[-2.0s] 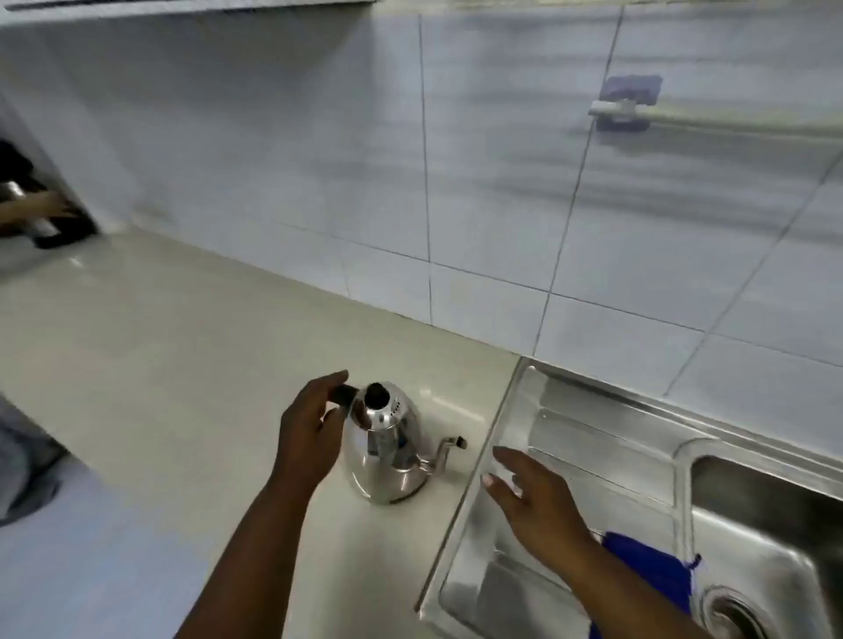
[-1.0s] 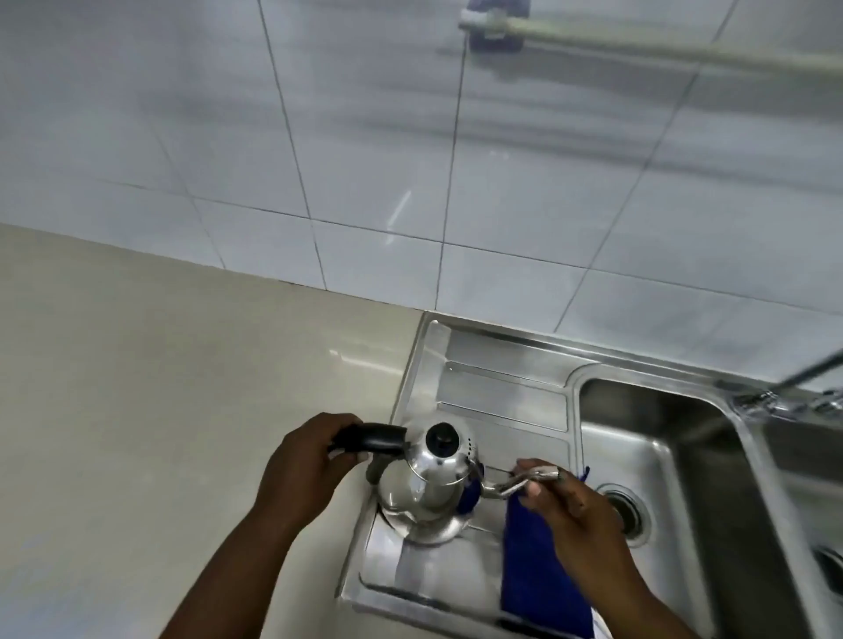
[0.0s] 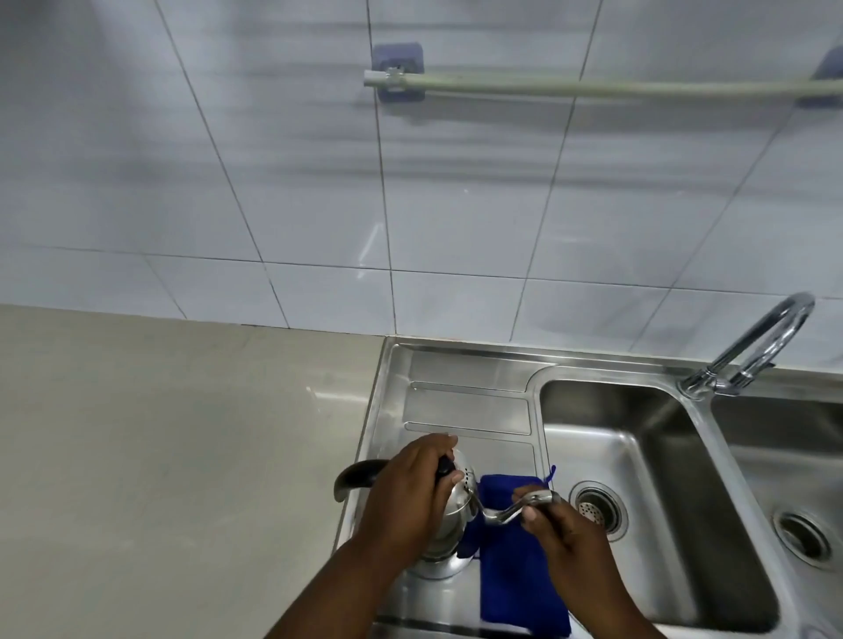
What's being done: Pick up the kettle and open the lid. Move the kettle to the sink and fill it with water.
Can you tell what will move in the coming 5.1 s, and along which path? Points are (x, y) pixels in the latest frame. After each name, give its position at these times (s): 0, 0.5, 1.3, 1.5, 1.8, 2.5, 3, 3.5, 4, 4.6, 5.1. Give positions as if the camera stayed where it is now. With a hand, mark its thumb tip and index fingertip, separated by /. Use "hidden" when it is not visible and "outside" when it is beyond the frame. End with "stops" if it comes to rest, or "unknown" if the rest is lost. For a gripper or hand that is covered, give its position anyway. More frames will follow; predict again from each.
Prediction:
steel gooseneck kettle: (445, 527) (436, 521) (432, 519) (430, 519) (450, 512) (708, 491) (704, 451) (689, 445) (685, 443) stops
steel kettle lid with black knob: (449, 468) (396, 454) (292, 516) (276, 513) stops
chrome faucet lever: (751, 375) (751, 375) (751, 375) (751, 375) (751, 375) (751, 375) (751, 375) (763, 390) (774, 386) stops
left hand: (456, 468)/(454, 435) (386, 443)/(390, 420) (295, 519)/(279, 481) (350, 502)/(337, 452) (377, 479)/(381, 460) (621, 463)/(631, 449) (638, 430)/(643, 418) (629, 425)/(628, 413) (625, 419)/(620, 408) stops
right hand: (522, 514)/(511, 497) (528, 519)/(515, 501) (522, 514)/(510, 495) (529, 508)/(513, 495) (539, 499)/(529, 487) (793, 480)/(795, 473) (811, 382)/(793, 368) (795, 405)/(778, 391) (746, 427)/(740, 418) (737, 422)/(731, 418) (744, 420)/(732, 418)

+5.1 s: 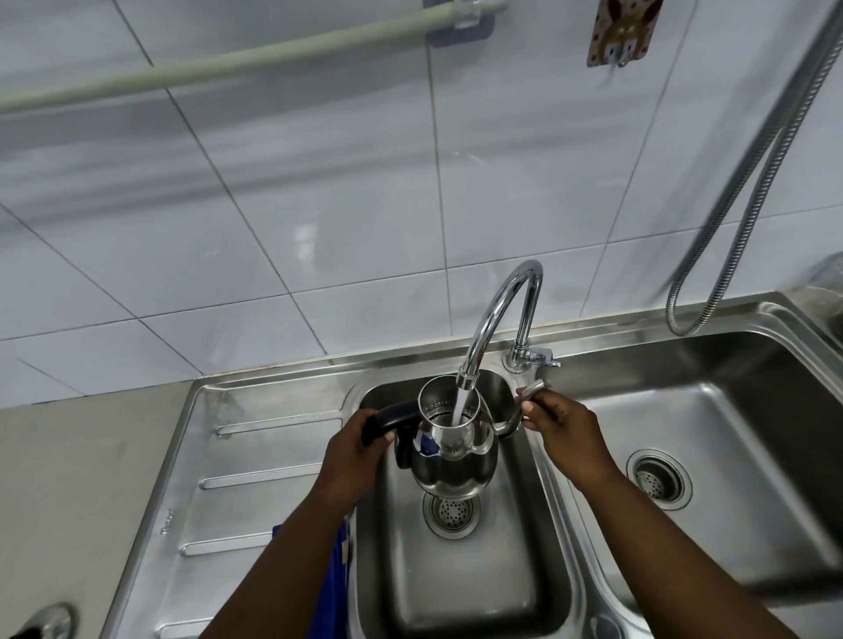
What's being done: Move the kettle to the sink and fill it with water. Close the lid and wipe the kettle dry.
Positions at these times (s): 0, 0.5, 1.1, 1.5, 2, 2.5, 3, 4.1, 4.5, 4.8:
steel gooseneck kettle: (453, 447) (453, 446) (454, 445) (453, 443) (452, 446) (408, 519) (227, 604) (141, 628) (129, 633) (134, 631)
steel kettle lid with black knob: (45, 626) (45, 626) (45, 626) (45, 626) (45, 626) (45, 626) (45, 626) (51, 631) (53, 633) (17, 564)
chrome faucet lever: (549, 360) (549, 360) (549, 360) (545, 354) (550, 341) stops
left hand: (391, 433)/(387, 420) (391, 435)/(389, 419) (394, 436)/(391, 422) (393, 436)/(390, 423) (390, 440)/(387, 427) (333, 506)/(334, 488) (140, 596)/(129, 579) (38, 635)/(33, 586) outside outside
right hand: (521, 404)/(515, 403) (522, 404)/(515, 402) (550, 403)/(547, 379) (538, 413)/(556, 351) (534, 416)/(520, 385) (499, 489)/(493, 492) (339, 566)/(324, 557) (238, 598)/(210, 598) (214, 606)/(198, 603) (221, 603)/(207, 595)

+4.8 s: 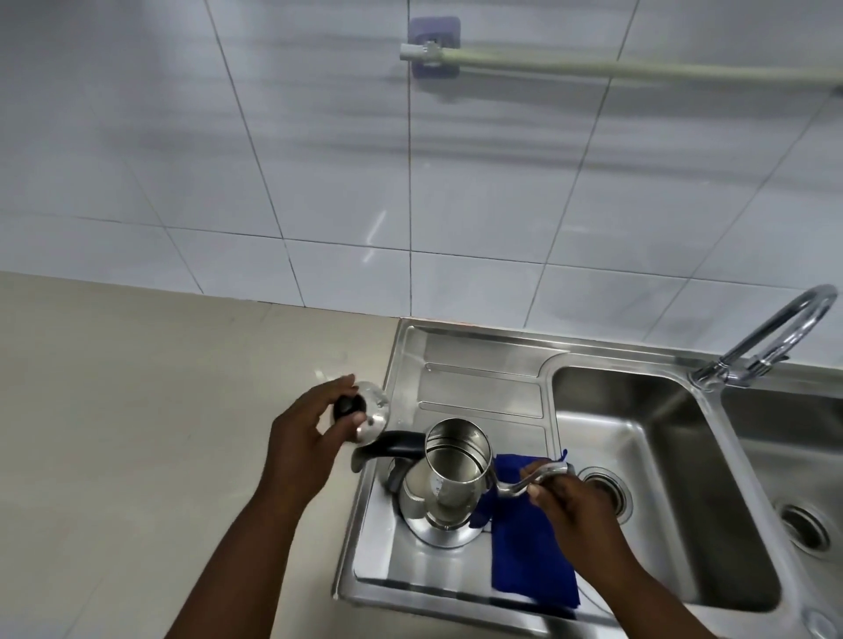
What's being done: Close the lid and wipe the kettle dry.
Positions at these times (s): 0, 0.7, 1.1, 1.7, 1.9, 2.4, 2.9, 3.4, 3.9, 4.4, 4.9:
steel gooseneck kettle: (447, 490) (454, 498) (455, 499) (454, 497) (458, 496) (469, 491) (457, 492) (464, 483) (473, 476) (467, 481) (470, 483)
steel kettle lid with black knob: (360, 411) (465, 444) (464, 443) (455, 446) (456, 446) (459, 449) (453, 456) (460, 450) (462, 449) (462, 446) (466, 443)
blue cloth: (529, 538) (529, 538) (529, 538) (529, 538) (529, 538) (514, 503) (474, 474) (479, 482) (479, 504) (481, 493) (491, 466)
left hand: (362, 420)/(357, 386) (472, 441)/(467, 428) (475, 443)/(473, 434) (470, 452)/(478, 414) (472, 448)/(477, 415) (471, 449)/(474, 410) (464, 436)/(475, 412) (456, 427)/(467, 409) (468, 430)/(468, 407) (479, 449)/(474, 406) (487, 447)/(475, 381)
right hand: (527, 489)/(521, 478) (530, 492)/(521, 479) (530, 490)/(521, 480) (511, 437)/(500, 427) (496, 417)/(486, 411) (513, 528)/(516, 483) (492, 447)/(479, 412) (510, 443)/(495, 424) (522, 467)/(491, 459) (516, 447)/(491, 435) (506, 401)/(470, 400)

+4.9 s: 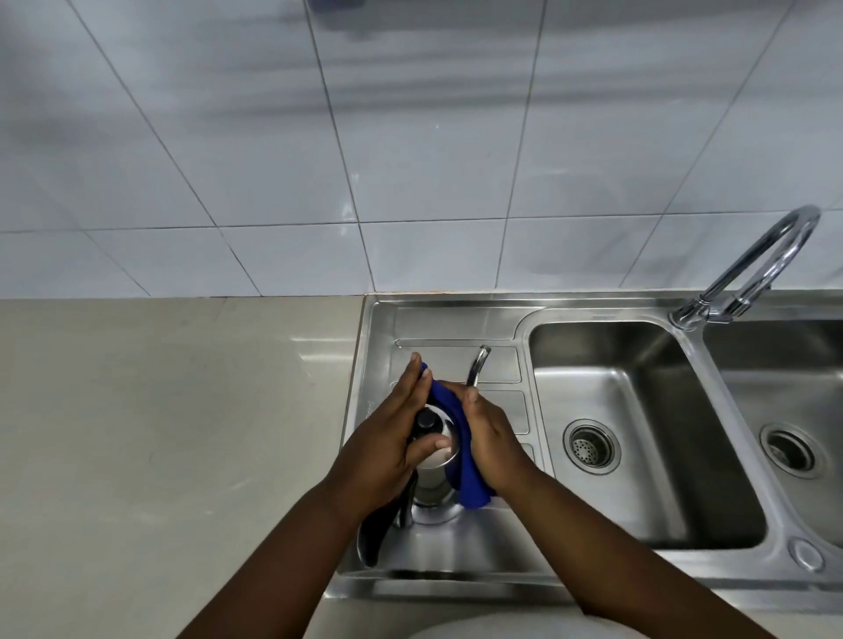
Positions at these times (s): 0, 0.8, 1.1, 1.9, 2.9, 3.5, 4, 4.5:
steel gooseneck kettle: (432, 477) (432, 483) (429, 467) (423, 476) (422, 465) (431, 459) (426, 465) (428, 474)
steel kettle lid with black knob: (431, 430) (431, 427) (427, 418) (420, 418) (418, 423) (423, 419) (427, 420) (432, 410)
blue cloth: (461, 448) (453, 447) (447, 456) (458, 447) (454, 429) (464, 423) (471, 442) (465, 458)
left hand: (447, 436)/(430, 365) (443, 426)/(423, 363) (440, 414)/(410, 362) (434, 410)/(392, 360) (443, 417)/(432, 355) (443, 405)/(428, 354) (437, 411)/(440, 353) (452, 408)/(445, 350)
right hand: (465, 382)/(432, 383) (470, 385)/(434, 381) (449, 459)/(468, 401) (466, 371)/(434, 395) (456, 426)/(442, 391) (471, 385)/(436, 391) (468, 381)/(437, 404) (457, 356)/(422, 376)

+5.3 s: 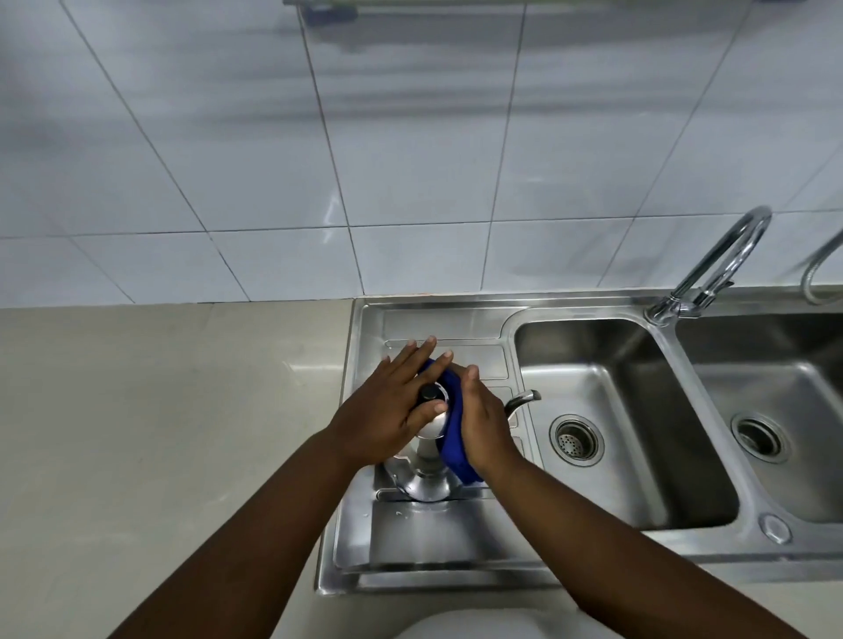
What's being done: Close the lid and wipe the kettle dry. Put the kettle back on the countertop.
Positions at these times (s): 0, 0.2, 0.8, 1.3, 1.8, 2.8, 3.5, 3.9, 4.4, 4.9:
steel gooseneck kettle: (425, 457) (419, 447) (416, 445) (416, 449) (429, 447) (429, 437) (418, 431) (380, 426) (248, 433) (224, 436)
steel kettle lid with black knob: (432, 401) (428, 394) (424, 400) (421, 398) (425, 401) (427, 395) (420, 391) (377, 378) (231, 387) (206, 392)
blue cloth: (454, 428) (438, 437) (437, 432) (437, 419) (469, 454) (506, 491) stops
left hand: (444, 400)/(449, 352) (444, 395)/(439, 347) (436, 396)/(430, 354) (432, 394)/(418, 358) (440, 400)/(423, 354) (441, 415)/(452, 351) (343, 429)/(347, 399) (298, 422)/(300, 397) (152, 437)/(157, 423) (130, 439)/(135, 424)
right hand: (469, 363)/(436, 362) (445, 443)/(459, 391) (450, 431)/(464, 386) (451, 416)/(458, 377) (498, 417)/(481, 426) (486, 398)/(481, 368) (494, 415)/(488, 403) (462, 407)/(455, 397) (320, 412)/(312, 399) (294, 416)/(287, 404)

